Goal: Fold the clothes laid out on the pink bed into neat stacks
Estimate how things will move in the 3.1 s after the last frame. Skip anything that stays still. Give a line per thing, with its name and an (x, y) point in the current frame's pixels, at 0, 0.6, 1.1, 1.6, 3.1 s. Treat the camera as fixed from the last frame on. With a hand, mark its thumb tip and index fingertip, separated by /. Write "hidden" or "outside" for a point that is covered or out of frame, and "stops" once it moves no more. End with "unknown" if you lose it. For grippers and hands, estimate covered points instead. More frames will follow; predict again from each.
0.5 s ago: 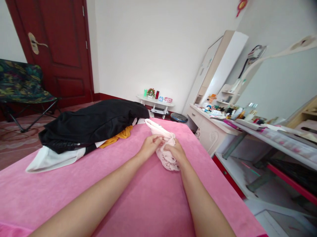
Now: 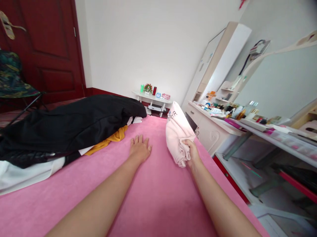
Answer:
pale pink printed T-shirt: (178, 135) (178, 125) (177, 124) (178, 125) (184, 130)
left hand: (151, 145)/(148, 139) (151, 144)/(148, 137) (151, 144)/(148, 137) (151, 144)/(148, 137) (98, 128)/(107, 124)
right hand: (182, 142)/(179, 138) (176, 130)/(187, 126) (178, 130)/(175, 121) (178, 130)/(180, 123) (164, 146)/(168, 142)

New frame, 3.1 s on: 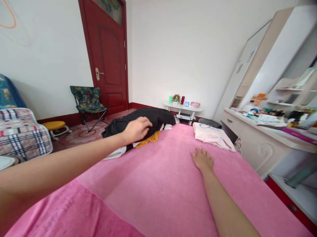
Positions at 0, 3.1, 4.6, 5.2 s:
black long-sleeved dress: (144, 120) (171, 157) (183, 159) (182, 152)
left hand: (147, 129)/(151, 127) (150, 129)/(146, 125) (163, 151)/(161, 138) (156, 116)/(162, 113)
right hand: (193, 151)/(198, 149) (205, 146)/(199, 148) (230, 131)/(233, 126) (196, 142)/(196, 140)

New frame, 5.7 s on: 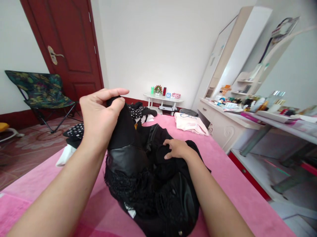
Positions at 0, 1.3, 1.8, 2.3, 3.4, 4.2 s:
black long-sleeved dress: (154, 171) (161, 164) (174, 193) (176, 144) (173, 136) (172, 135)
left hand: (123, 101)/(125, 92) (127, 152)/(138, 153) unknown
right hand: (167, 157)/(164, 147) (201, 174)/(188, 166) (275, 219)/(262, 199) unknown

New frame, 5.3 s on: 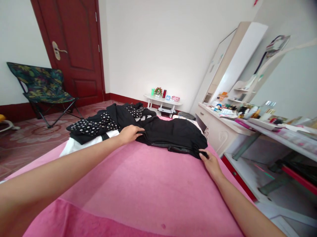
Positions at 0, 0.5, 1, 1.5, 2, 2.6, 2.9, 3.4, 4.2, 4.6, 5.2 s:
black long-sleeved dress: (171, 134) (172, 144) (163, 178) (165, 173) (169, 168) (169, 168) (167, 163) (167, 167) (167, 166) (165, 164) (164, 162)
right hand: (200, 153)/(199, 150) (253, 158)/(249, 157) (236, 228)/(231, 228) (202, 146)/(204, 144) (193, 137)/(196, 138) (202, 137)/(203, 140) (181, 142)/(179, 143) (188, 141)/(193, 143) (199, 146)/(200, 143) (159, 144)/(158, 135) (159, 136)/(158, 131)

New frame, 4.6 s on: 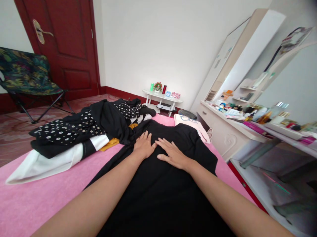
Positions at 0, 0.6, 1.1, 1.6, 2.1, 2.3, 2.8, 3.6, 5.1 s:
black long-sleeved dress: (166, 178) (164, 174) (162, 176) (160, 196) (161, 197) (153, 194) (149, 188) (158, 215) (185, 185)
left hand: (157, 142)/(151, 133) (156, 141)/(151, 133) (157, 142)/(154, 135) (158, 153)/(155, 142) (137, 184)/(139, 161) (127, 173)/(130, 164) (108, 111)/(99, 105) (175, 110)/(179, 91) outside/(175, 228)
right hand: (160, 154)/(159, 140) (160, 142)/(159, 135) (156, 131)/(159, 128) (167, 156)/(171, 145) unknown

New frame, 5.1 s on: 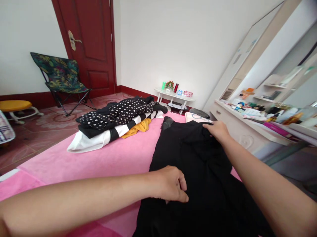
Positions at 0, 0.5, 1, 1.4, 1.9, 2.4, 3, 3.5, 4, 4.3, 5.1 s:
black long-sleeved dress: (193, 174) (186, 165) (186, 174) (194, 192) (194, 187) (193, 191) (193, 191) (192, 191) (193, 197) (193, 204) (194, 207)
left hand: (191, 207)/(184, 198) (179, 159)/(175, 145) (180, 162)/(176, 147) stops
right hand: (204, 126)/(207, 129) (169, 129)/(168, 123) (167, 129)/(170, 126) (209, 144)/(206, 142) (235, 139)/(233, 136) (212, 172)/(209, 166) (233, 159)/(233, 165) (243, 178)/(245, 182) unknown

